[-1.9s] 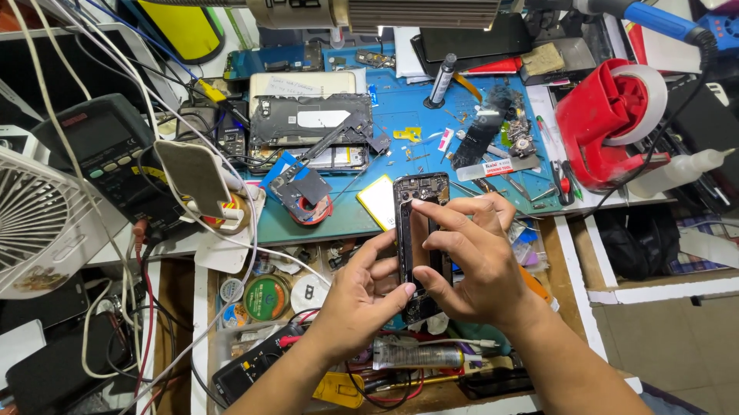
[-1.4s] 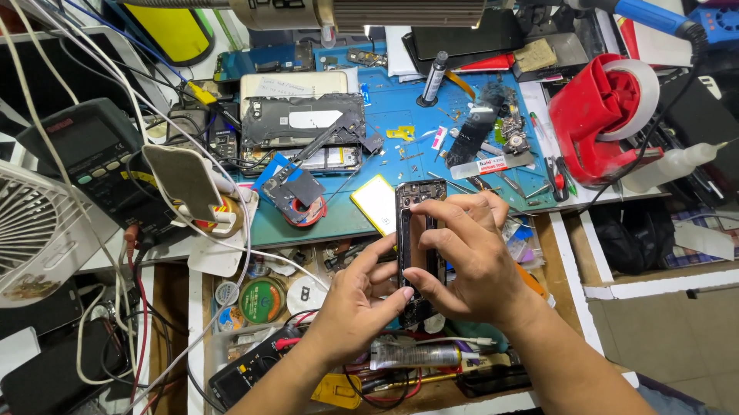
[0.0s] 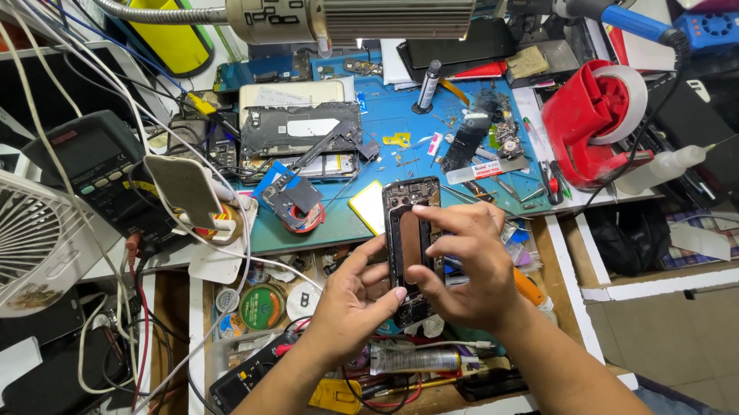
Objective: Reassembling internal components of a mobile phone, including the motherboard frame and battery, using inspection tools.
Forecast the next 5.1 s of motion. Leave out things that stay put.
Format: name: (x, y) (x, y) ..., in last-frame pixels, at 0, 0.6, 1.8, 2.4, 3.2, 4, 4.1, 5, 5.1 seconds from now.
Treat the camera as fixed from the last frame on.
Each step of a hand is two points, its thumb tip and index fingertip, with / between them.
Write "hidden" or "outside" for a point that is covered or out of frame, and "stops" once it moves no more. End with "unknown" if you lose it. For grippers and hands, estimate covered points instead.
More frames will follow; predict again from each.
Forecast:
opened phone chassis: (415, 246) (378, 232) (386, 282) (390, 280) (386, 286) (381, 285) (379, 285) (330, 246) (329, 245)
left hand: (403, 292)/(397, 234) (368, 266)/(346, 220) (371, 261)/(379, 242) (376, 262)/(385, 241) (361, 260)/(368, 279) (356, 256)/(360, 281) (356, 256)/(358, 281) (284, 238)/(264, 214) (285, 240)/(255, 229)
right hand: (411, 271)/(430, 254) (464, 251)/(448, 215) (399, 260)/(376, 254) (406, 263)/(373, 257) (399, 275)/(374, 261) (390, 269)/(364, 258) (383, 272)/(362, 257) (420, 224)/(430, 187) (402, 238)/(414, 210)

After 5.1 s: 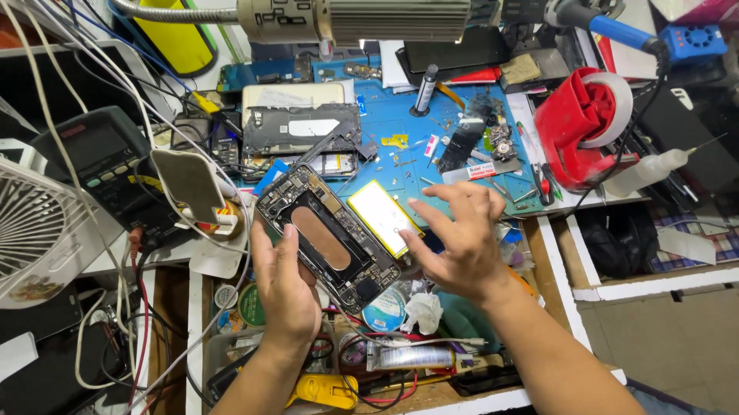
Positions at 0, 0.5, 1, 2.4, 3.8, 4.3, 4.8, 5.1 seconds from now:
opened phone chassis: (328, 239) (322, 237) (357, 244) (373, 232) (389, 241) (370, 235) (381, 240) (387, 242)
yellow-edged phone battery: (383, 217) (376, 215) (384, 216) (405, 255) (412, 270) (398, 260) (407, 265) (416, 268)
left hand: (285, 232)/(255, 223) (291, 229)/(235, 196) (343, 247)/(369, 236) (388, 246)/(396, 247) (407, 267)/(412, 270) (387, 253)/(396, 262) (398, 261)/(408, 261) (406, 268)/(410, 277)
right hand: (399, 231)/(411, 205) (403, 238)/(393, 230) (430, 241)/(412, 240) (445, 202)/(426, 190) (422, 236)/(414, 236) (426, 219)/(419, 218) (413, 233)/(405, 230) (421, 234)/(415, 237)

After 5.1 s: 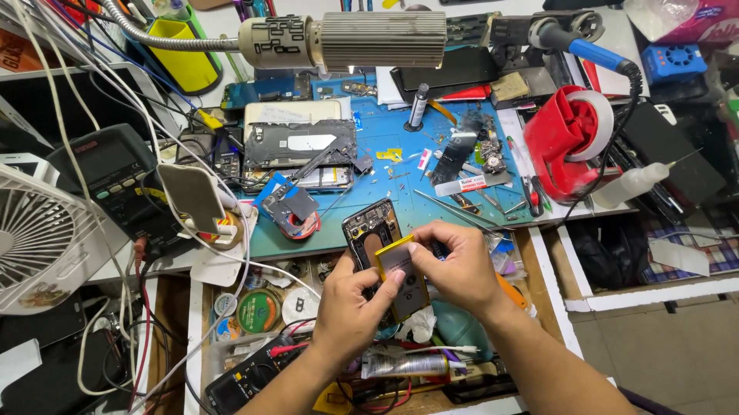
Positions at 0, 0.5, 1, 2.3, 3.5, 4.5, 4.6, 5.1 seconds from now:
opened phone chassis: (380, 251) (379, 253) (376, 252) (338, 239) (345, 243) stops
yellow-edged phone battery: (404, 276) (402, 276) (399, 275) (359, 250) (370, 253) stops
left hand: (397, 276)/(402, 286) (395, 273)/(405, 273) (394, 274)/(402, 268) (344, 249)/(352, 288) (363, 259)/(374, 257) (365, 260)/(374, 248) (368, 262)/(377, 250) (362, 262)/(370, 250)
right hand: (412, 244)/(406, 247) (416, 244)/(404, 244) (408, 244)/(404, 246) (458, 219)/(447, 258) (396, 259)/(401, 257) (393, 261)/(401, 263) (395, 261)/(403, 264) (396, 261)/(391, 258)

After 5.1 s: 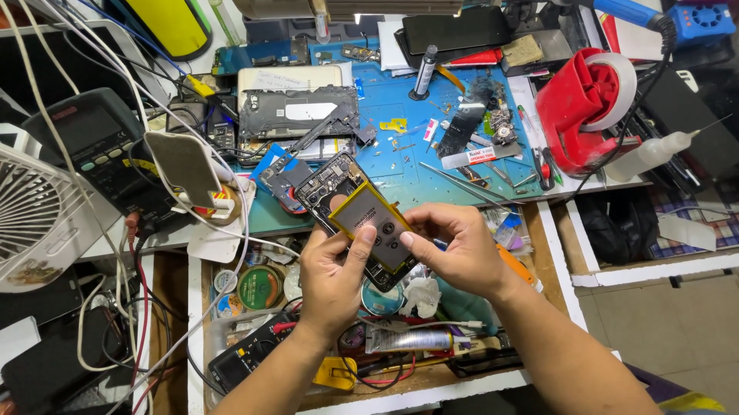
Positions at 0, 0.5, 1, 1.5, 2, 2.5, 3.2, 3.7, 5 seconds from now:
opened phone chassis: (352, 219) (366, 236) (359, 222) (354, 215) (381, 241) (362, 238) (346, 234) (350, 232) (349, 228)
yellow-edged phone battery: (374, 227) (381, 242) (454, 159) (454, 148) (468, 136) (431, 156) (384, 199) (385, 199) (396, 178)
left hand: (367, 237)/(374, 225) (371, 253)/(380, 248) (348, 221)/(291, 165) (343, 227)/(276, 177) (375, 242)/(362, 204) (342, 239)/(325, 200) (325, 244)/(313, 202) (331, 240)/(324, 192) (331, 235)/(320, 191)
right hand: (403, 236)/(398, 232) (403, 243)/(405, 246) (476, 170)/(465, 176) (483, 164)/(471, 169) (486, 160)/(483, 157) (452, 178)/(450, 171) (387, 236)/(402, 183) (399, 225)/(408, 188) (519, 139)/(521, 116)

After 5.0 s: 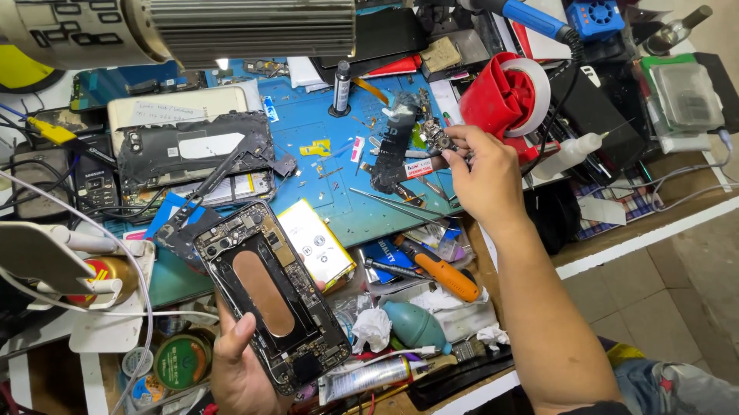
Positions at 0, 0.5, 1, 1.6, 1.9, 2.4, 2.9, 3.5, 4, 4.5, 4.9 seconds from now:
opened phone chassis: (273, 296) (315, 304) (315, 304) (308, 302) stops
left hand: (247, 319)/(232, 252) (297, 313)/(293, 253) (297, 312)/(292, 253) (288, 308)/(281, 252) (284, 307)/(276, 253) (284, 310)/(278, 254) (284, 309)/(280, 253) (282, 311)/(279, 253) (281, 311)/(274, 254) (293, 312)/(280, 256) (300, 314)/(287, 268)
right hand: (449, 154)/(448, 130) (447, 156)/(447, 131) (437, 157)/(446, 131) (434, 163)/(444, 139) (443, 160)/(447, 148) (447, 158)/(445, 154) (449, 151)/(451, 151) (451, 148)/(451, 147) stops

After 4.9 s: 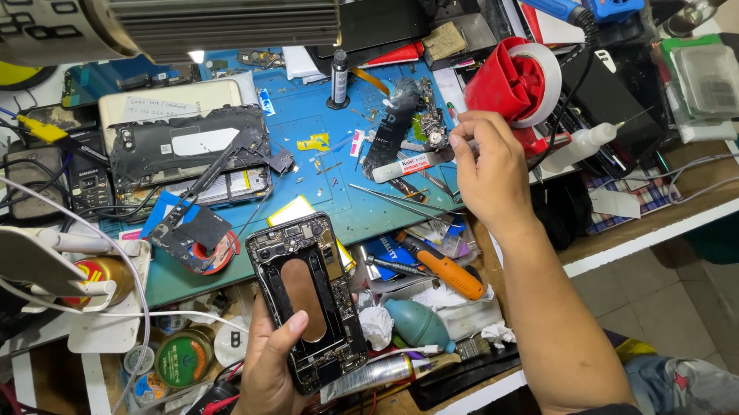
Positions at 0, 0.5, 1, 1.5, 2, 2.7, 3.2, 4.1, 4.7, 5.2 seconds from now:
left hand: (299, 315)/(287, 266) (297, 311)/(284, 258) (294, 315)/(283, 260) (293, 313)/(286, 258) (291, 312)/(277, 260) (294, 317)/(282, 261) (294, 316)/(280, 260) (293, 313)/(272, 259) (291, 315)/(268, 260) (292, 314)/(275, 258)
right hand: (458, 139)/(456, 137) (449, 145)/(446, 144) (395, 201)/(397, 204) (404, 190)/(402, 190) (473, 135)/(464, 128) (457, 150)/(455, 145) (453, 151)/(451, 140) (437, 150)/(443, 136) (431, 158)/(444, 148) (430, 163)/(443, 153)

